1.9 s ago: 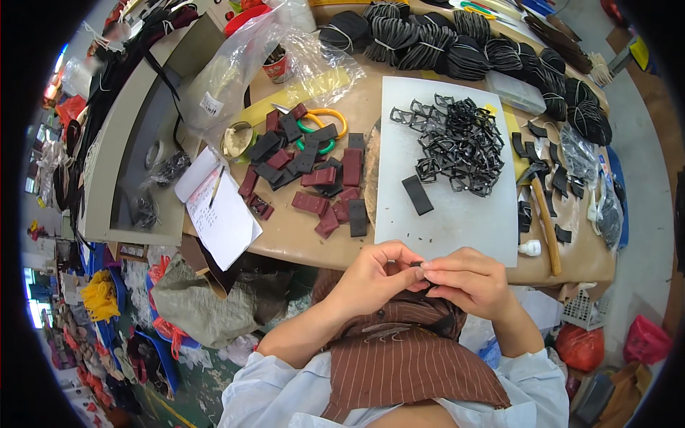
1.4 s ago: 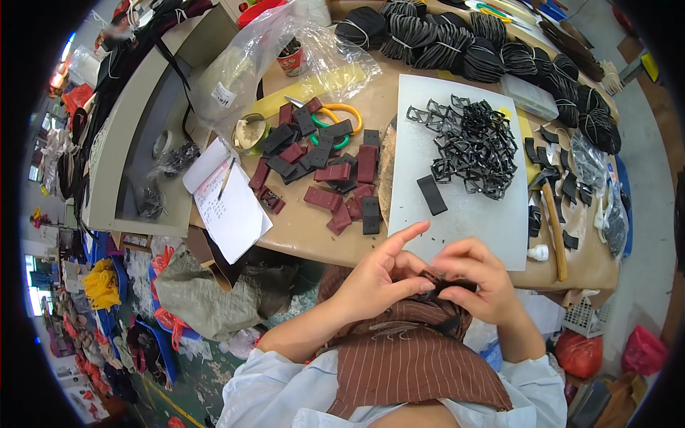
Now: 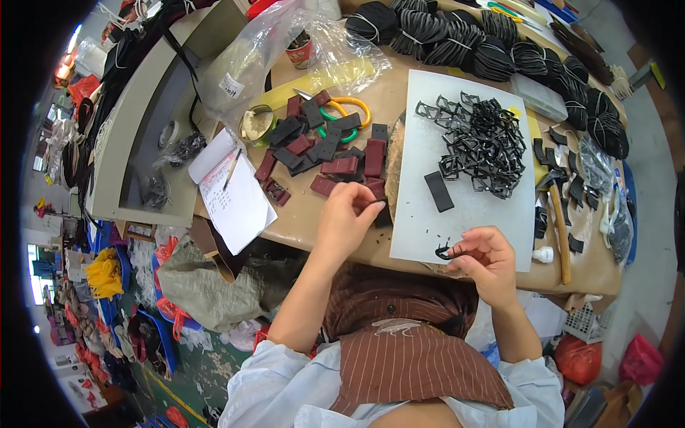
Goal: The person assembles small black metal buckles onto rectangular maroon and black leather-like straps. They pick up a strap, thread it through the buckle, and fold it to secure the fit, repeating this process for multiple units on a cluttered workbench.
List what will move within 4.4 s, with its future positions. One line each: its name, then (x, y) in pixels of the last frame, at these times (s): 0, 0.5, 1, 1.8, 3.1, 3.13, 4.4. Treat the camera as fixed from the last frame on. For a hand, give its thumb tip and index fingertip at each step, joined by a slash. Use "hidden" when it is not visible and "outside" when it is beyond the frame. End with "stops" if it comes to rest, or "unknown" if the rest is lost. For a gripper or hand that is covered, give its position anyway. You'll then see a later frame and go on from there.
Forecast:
black metal buckle: (444, 253) (451, 261) (460, 263) (458, 263) (455, 250) (455, 250) (559, 209)
black rectangular strap: (382, 213) (440, 228) (455, 238) (455, 259) (455, 245) (455, 246) (560, 208)
left hand: (376, 204)/(366, 199) (442, 233)/(444, 211) (444, 241)/(455, 228) (445, 260)/(458, 242) (445, 257)/(448, 240) (446, 258)/(447, 242) (460, 190)/(458, 163)
right hand: (458, 263)/(464, 240) (461, 278)/(466, 264) (470, 269)/(476, 255) (461, 266)/(467, 255) (469, 255)/(466, 241) (468, 257)/(464, 244) (552, 218)/(559, 208)

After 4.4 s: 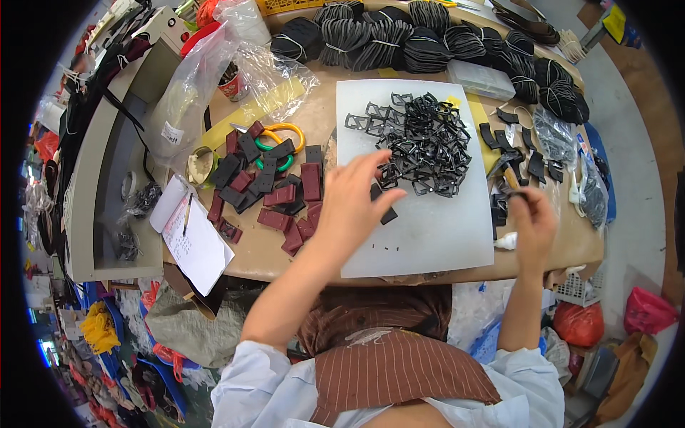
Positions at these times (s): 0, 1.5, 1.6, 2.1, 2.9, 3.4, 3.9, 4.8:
black metal buckle: hidden (388, 266) (383, 291) (378, 315) (415, 308) (411, 279) (409, 267) (407, 278)
black rectangular strap: hidden hidden hidden hidden (338, 215) (399, 251) (401, 259) (401, 270)
left hand: (400, 198)/(393, 170) (385, 269)/(376, 238) (381, 285)/(375, 245) (380, 309)/(384, 262) (332, 216)/(335, 205) (390, 261)/(404, 240) (394, 274)/(397, 239) (390, 275)/(405, 256)
right hand: (509, 204)/(515, 192) (388, 288)/(396, 268) (396, 295)/(389, 267) (392, 321)/(381, 311) (418, 303)/(421, 287) (421, 285)/(426, 273) (415, 268)/(415, 256) (411, 282)/(414, 271)

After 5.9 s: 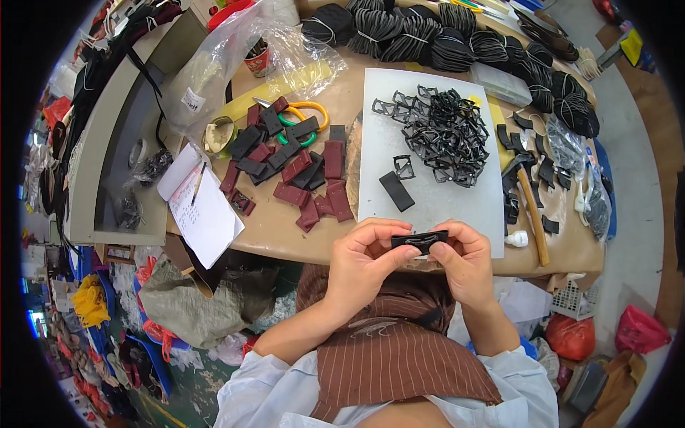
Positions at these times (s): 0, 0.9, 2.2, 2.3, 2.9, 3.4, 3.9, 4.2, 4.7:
black metal buckle: (421, 245) (430, 259) hidden hidden hidden hidden hidden hidden hidden
black rectangular strap: (420, 240) (427, 254) hidden hidden hidden hidden hidden hidden hidden
black metal buckle: (404, 167) (404, 167) (412, 241) (415, 244) (406, 288) (414, 267) (442, 279) (428, 256) (434, 250)
black rectangular strap: (284, 153) (284, 153) (284, 153) (284, 153) (284, 153) (284, 153) (339, 163) (416, 222) (427, 239)
left hand: (410, 251)/(408, 232) (424, 273)/(416, 258) (409, 240)/(401, 225) (411, 243)/(400, 215) (400, 283)/(405, 248) (351, 215)/(355, 197) (325, 165)/(327, 156) (401, 235)/(405, 210) (412, 256)/(419, 221)
right hand: (432, 249)/(431, 238) (433, 265)/(434, 255) (418, 261)/(425, 249) (412, 263)/(421, 250) (411, 306)/(402, 280) (426, 283)/(428, 267) (442, 284)/(451, 263) (439, 263)/(448, 248) (437, 254)/(440, 240)

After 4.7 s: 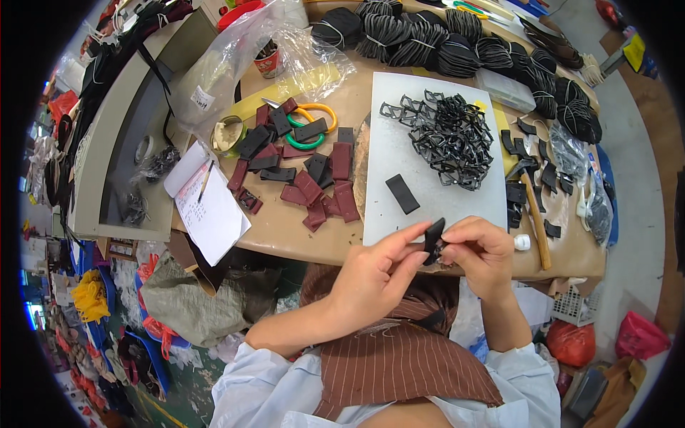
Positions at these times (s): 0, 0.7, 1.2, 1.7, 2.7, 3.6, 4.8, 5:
black metal buckle: (439, 250) (428, 250) (427, 245) (425, 261) hidden hidden hidden hidden
black rectangular strap: (432, 240) (424, 249) (426, 241) (423, 256) hidden hidden hidden hidden
black metal buckle: hidden hidden hidden hidden (388, 120) (402, 265) (414, 276) (422, 269)
black rectangular strap: (263, 162) (263, 162) (263, 162) (263, 162) (263, 162) (263, 162) (268, 160) (249, 143)
left hand: (418, 256)/(425, 222) (420, 266)/(426, 230) (416, 254)/(412, 233) (410, 267)/(414, 249) (383, 128)/(386, 116) (397, 274)/(395, 254) (270, 167)/(274, 153) (256, 149)/(260, 138)
right hand: (441, 255)/(445, 241) (433, 252)/(434, 235) (438, 252)/(437, 235) (431, 266)/(435, 252) (492, 216)/(504, 194) (397, 291)/(407, 274) (427, 282)/(430, 262) (433, 276)/(434, 260)

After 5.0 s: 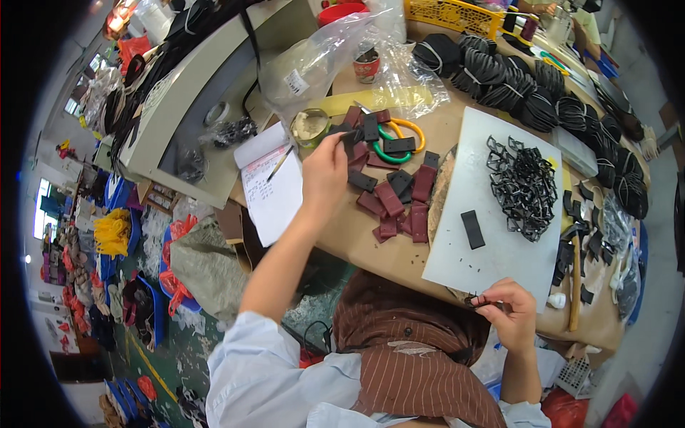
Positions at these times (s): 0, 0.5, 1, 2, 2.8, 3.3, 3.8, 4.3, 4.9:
black metal buckle: (473, 302) (490, 293) (484, 284) (474, 272) (488, 269) (480, 285) (485, 278) (503, 279) hidden
black rectangular strap: (349, 141) (496, 268) (490, 274) (486, 269) (503, 264) (496, 280) (508, 273) (532, 273) hidden
left hand: (345, 148)/(351, 138) (471, 270)/(481, 251) (469, 284)/(482, 261) (466, 283)/(471, 259) (478, 269)/(479, 257) (468, 292)/(471, 279) (474, 279)/(473, 271) (497, 283)/(500, 268) (453, 240)/(462, 225)
right hand: (481, 310)/(486, 295) (493, 300)/(506, 289) (484, 288)/(492, 277) (487, 280)/(494, 259) (500, 273)/(498, 265) (493, 284)/(489, 278) (494, 285)/(488, 278) (515, 284)/(510, 276) (556, 269)/(565, 246)

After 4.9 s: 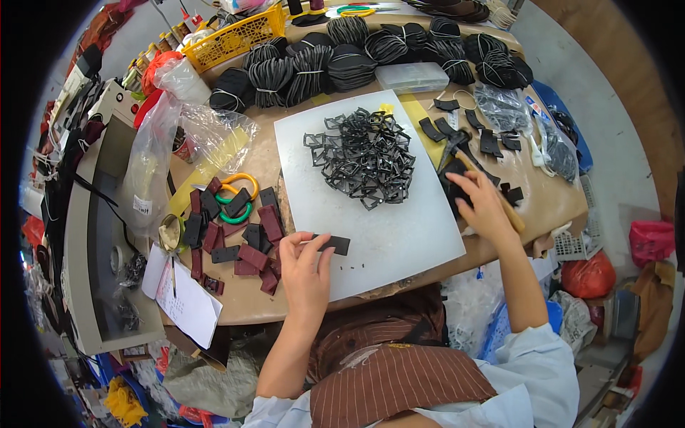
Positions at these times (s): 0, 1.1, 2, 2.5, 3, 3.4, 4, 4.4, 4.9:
black rectangular strap: (332, 244) (128, 221) (145, 298) stops
black metal buckle: hidden (381, 194) (364, 287) (355, 278) (356, 326) (358, 301) (362, 298) (357, 311) (365, 301)
black rectangular strap: (226, 254) (226, 254) (226, 254) (226, 254) (226, 254) (235, 252) (279, 264) (333, 276) (348, 281)
small tangle of black buckles: hidden (372, 208) (354, 226) stops
wooden-handled hammer: (484, 184) (483, 154) stops
left hand: (329, 252)/(326, 236) (123, 230)/(122, 227) (355, 281)/(365, 270) (346, 287)/(349, 273) (353, 318)/(354, 309) (230, 262)/(232, 242) (236, 261)/(233, 249) (324, 282)/(334, 263) (339, 295)/(336, 259)
right hand: (461, 198)/(455, 172) (398, 190)/(394, 180) (371, 297)/(358, 278) (357, 305)/(359, 294) (368, 330)/(355, 323) (376, 313)/(368, 297) (378, 304)/(371, 290) (369, 317)/(363, 308) (376, 303)/(373, 290)

